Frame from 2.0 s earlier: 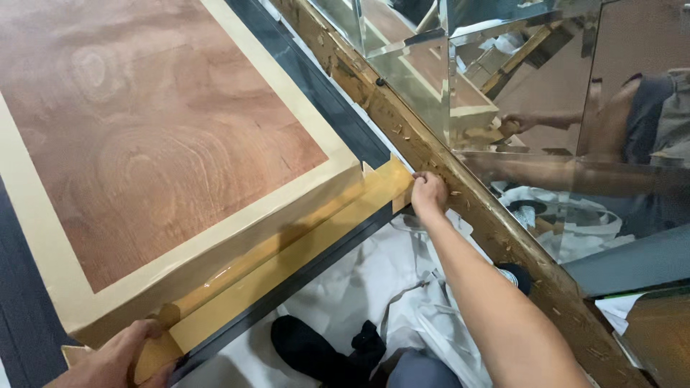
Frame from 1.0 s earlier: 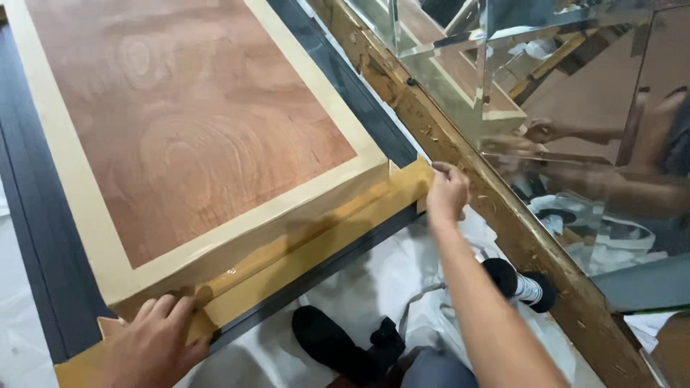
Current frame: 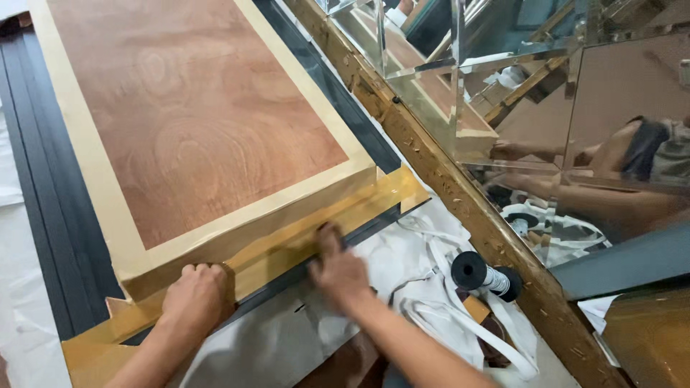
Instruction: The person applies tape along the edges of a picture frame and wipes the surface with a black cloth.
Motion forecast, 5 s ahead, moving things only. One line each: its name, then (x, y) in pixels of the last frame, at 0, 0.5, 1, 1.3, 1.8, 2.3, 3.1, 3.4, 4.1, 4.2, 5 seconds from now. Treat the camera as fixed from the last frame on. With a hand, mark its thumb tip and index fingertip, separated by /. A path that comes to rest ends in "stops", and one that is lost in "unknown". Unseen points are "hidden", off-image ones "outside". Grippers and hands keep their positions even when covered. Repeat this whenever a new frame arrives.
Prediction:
black cloth: (328, 246) (369, 275) (323, 260) (378, 259) (388, 235) (384, 242) (373, 260) (328, 246) (392, 246) (394, 242) (321, 238)
right hand: (313, 261)/(323, 230) (376, 244)/(367, 212) (333, 280)/(317, 242) (394, 216)/(394, 192) (407, 196)/(410, 177) (395, 207)/(395, 183) (387, 229)/(385, 201) (334, 256)/(327, 238) (407, 204)/(406, 182) (411, 201)/(409, 178) (332, 259)/(311, 230)

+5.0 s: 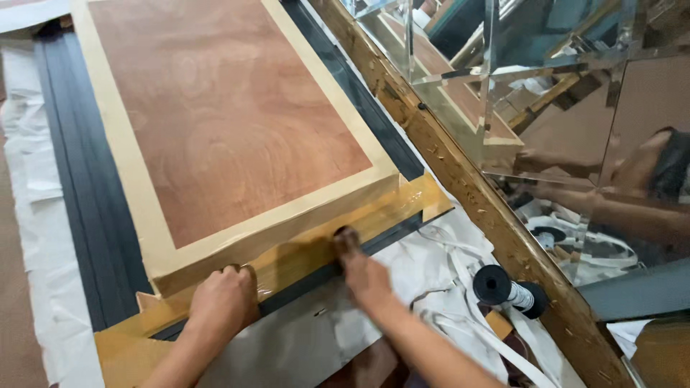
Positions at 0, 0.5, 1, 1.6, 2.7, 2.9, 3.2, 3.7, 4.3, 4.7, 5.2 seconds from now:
black cloth: (345, 244) (305, 277) (300, 283) (298, 283) (217, 376) (201, 363) (200, 379) (309, 327) (273, 342) (308, 337) (256, 333)
brown packing tape roll: (246, 291) (217, 315) outside outside outside outside outside outside (76, 375) (83, 373) outside
left hand: (245, 300)/(244, 291) (214, 340)/(219, 295) outside outside/(30, 383) (59, 379)/(40, 384) (63, 376)/(42, 380) (59, 376)/(39, 381) (67, 376)/(62, 362) (85, 368)/(95, 343) (87, 369)/(99, 340) (196, 327)/(196, 303)
right hand: (355, 265)/(336, 236) (311, 298)/(286, 273) (310, 308)/(279, 278) (305, 310)/(278, 279) outside/(115, 378) (138, 378)/(102, 359) outside/(111, 369) (313, 291)/(299, 263) (225, 358)/(217, 338) (303, 300)/(306, 286) (228, 349)/(203, 324)

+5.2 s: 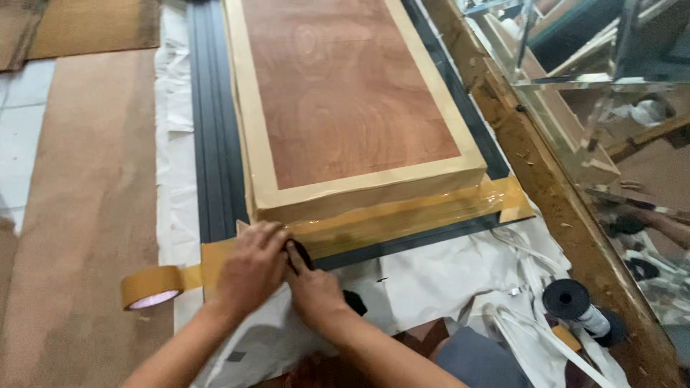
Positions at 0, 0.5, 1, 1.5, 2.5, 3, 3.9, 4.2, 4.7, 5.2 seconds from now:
black cloth: (323, 278) (475, 247) (496, 234) (368, 257) outside stops
brown packing tape roll: (151, 288) (151, 288) (151, 288) (151, 288) (157, 280) (151, 270) (156, 267) stops
small metal blade: (235, 357) (235, 357) (235, 357) (235, 357) (235, 357) (229, 352) (230, 364) (224, 325) (213, 260) (206, 262)
left hand: (286, 253)/(288, 234) (378, 263)/(380, 229) (382, 265)/(385, 228) (296, 285)/(305, 266) (165, 273)/(125, 266) (157, 265)/(115, 251) (166, 265)/(126, 244) (166, 264)/(126, 244) (181, 268)/(127, 243) (178, 268)/(127, 242)
right hand: (299, 285)/(281, 259) (498, 221)/(496, 197) (510, 210)/(513, 185) (319, 265)/(298, 236) (234, 346)/(237, 335) (239, 349)/(235, 349) (248, 350)/(235, 350) (238, 367)/(242, 357) (211, 271)/(220, 253) (209, 266)/(209, 258)

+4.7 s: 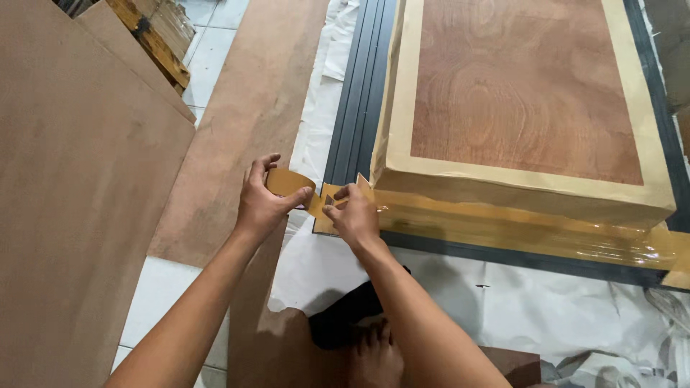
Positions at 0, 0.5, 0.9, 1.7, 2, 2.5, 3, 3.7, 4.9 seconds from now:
brown packing tape roll: (290, 188) (290, 187) (290, 187) (394, 196) (427, 209) (476, 238) (563, 343) (534, 307) (534, 307)
small metal blade: (329, 200) (323, 201) (320, 199) hidden hidden hidden hidden (544, 281) (544, 281)
left hand: (312, 195)/(277, 159) (309, 194)/(277, 158) (312, 194)/(280, 156) (399, 191)/(397, 206) (439, 213)/(430, 216) (484, 282)/(482, 244) (516, 351)/(528, 328) outside outside
right hand: (326, 209)/(337, 197) (326, 205)/(327, 197) (323, 206)/(323, 201) (454, 214)/(400, 227) (450, 212)/(444, 217) (484, 206)/(466, 217) (568, 312)/(558, 309) outside outside

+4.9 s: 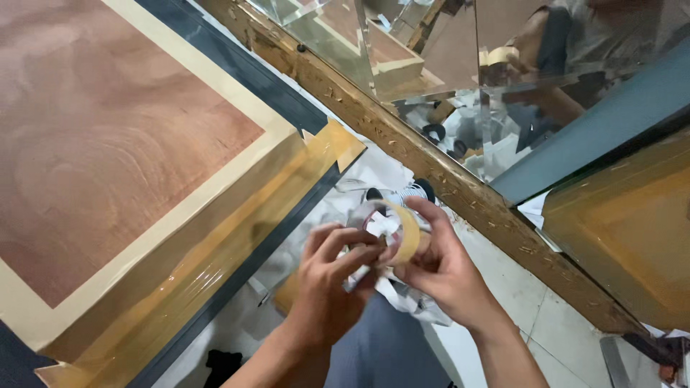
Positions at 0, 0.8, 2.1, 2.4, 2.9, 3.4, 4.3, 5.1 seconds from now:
pale yellow tape roll: (386, 233) (391, 279) (335, 265) (322, 240) (246, 257) (214, 289) (198, 330) (221, 298)
white cloth tote bag: (415, 280) (438, 280) (435, 270) (420, 274) stops
left hand: (385, 257)/(386, 251) (397, 300)/(396, 299) (337, 279)/(339, 275) (322, 269)/(328, 254) (253, 286)/(248, 271) (219, 314)/(224, 301) (184, 312)/(182, 328) (210, 318)/(212, 300)
right hand: (392, 269)/(404, 201) (481, 300)/(496, 274) (484, 265)/(481, 268) (425, 232)/(419, 229) (253, 260)/(241, 229) (227, 314)/(201, 267) (221, 308)/(195, 300) (237, 275)/(239, 275)

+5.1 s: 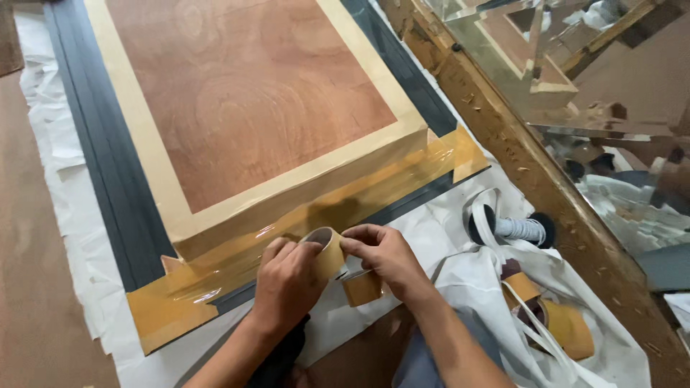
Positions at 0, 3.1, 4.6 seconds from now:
black cloth: (285, 354) (285, 354) (279, 337)
pale yellow tape roll: (322, 254) (230, 287) (248, 266)
left hand: (308, 269)/(317, 253) (241, 295)/(222, 295) (260, 269)/(242, 268)
right hand: (342, 240)/(341, 241) (491, 161)/(498, 162) (255, 378)/(238, 360)

